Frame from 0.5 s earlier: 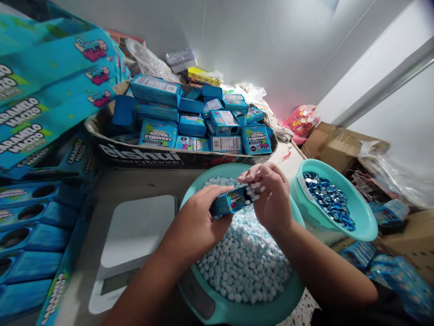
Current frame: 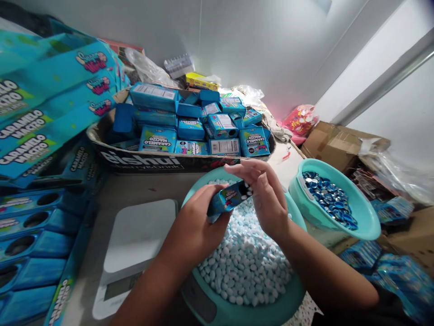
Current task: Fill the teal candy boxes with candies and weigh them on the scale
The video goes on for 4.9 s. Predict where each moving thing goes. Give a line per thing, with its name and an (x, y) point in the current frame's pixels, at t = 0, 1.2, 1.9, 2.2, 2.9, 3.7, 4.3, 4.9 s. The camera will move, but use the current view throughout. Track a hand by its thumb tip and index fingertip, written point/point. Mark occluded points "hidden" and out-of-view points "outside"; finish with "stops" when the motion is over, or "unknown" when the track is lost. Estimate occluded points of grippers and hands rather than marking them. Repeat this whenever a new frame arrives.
teal candy box: (228, 199) (223, 196) (216, 186) (222, 189) (221, 188) (222, 194) (227, 201) (230, 202)
handful of pale blue candies: hidden hidden hidden hidden (240, 206) (256, 184) (263, 169) (261, 171)
left hand: (227, 207)/(230, 189) (231, 201)/(228, 185) (225, 195)/(220, 184) (227, 197)/(223, 184) (222, 197)/(219, 180) (221, 202)/(223, 183) (225, 211)/(231, 193) (228, 214)/(234, 194)
right hand: (261, 175)/(241, 166) (241, 176)/(239, 178) (221, 199)/(225, 207) (221, 199)/(223, 208) (235, 189)/(228, 194) (251, 162)/(247, 166) (265, 149)/(261, 152) (264, 150)/(260, 155)

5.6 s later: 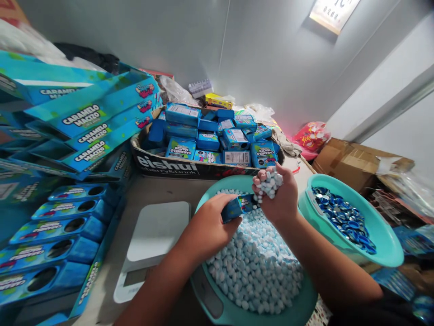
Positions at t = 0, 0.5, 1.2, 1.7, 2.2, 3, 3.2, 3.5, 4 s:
handful of pale blue candies: (268, 183) (265, 186) (258, 192) (259, 199) (261, 198) (253, 196) hidden hidden hidden
right hand: (275, 165)/(273, 174) (273, 167)/(269, 178) (270, 169)/(263, 182) (269, 171)/(264, 187) (277, 168)/(273, 185) (275, 167)/(269, 185) (275, 168)/(270, 184) (272, 172)/(267, 188) (264, 172)/(246, 194)

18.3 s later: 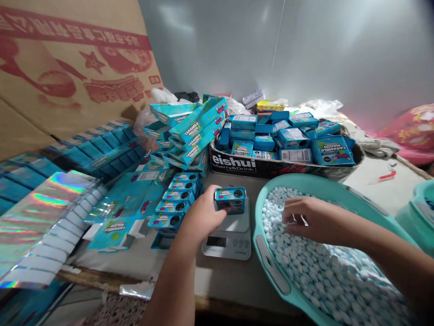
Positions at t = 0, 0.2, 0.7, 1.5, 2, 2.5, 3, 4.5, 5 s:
teal candy box: (230, 200) (236, 195) (269, 185) (229, 188) (230, 199) stops
left hand: (227, 208)/(224, 190) (233, 201)/(230, 191) (267, 202)/(283, 202) (230, 196)/(225, 182) (226, 192)/(214, 158) (210, 181)/(208, 164) (211, 182)/(197, 156) unknown
right hand: (286, 227)/(291, 230) (282, 220)/(280, 221) (285, 185)/(275, 187) (285, 183)/(272, 191) (280, 218)/(274, 216) (285, 214)/(282, 221) (287, 212)/(282, 217) unknown

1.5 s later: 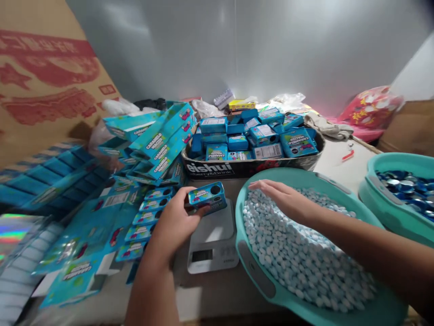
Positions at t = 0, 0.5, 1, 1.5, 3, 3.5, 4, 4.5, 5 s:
teal candy box: (206, 198) (209, 210) stops
left hand: (208, 206)/(201, 192) (199, 205)/(176, 174) (180, 197)/(174, 180) (181, 198)/(159, 174) unknown
right hand: (257, 184)/(249, 193) (261, 217)/(255, 216) (264, 213)/(262, 220) (265, 211)/(262, 216) unknown

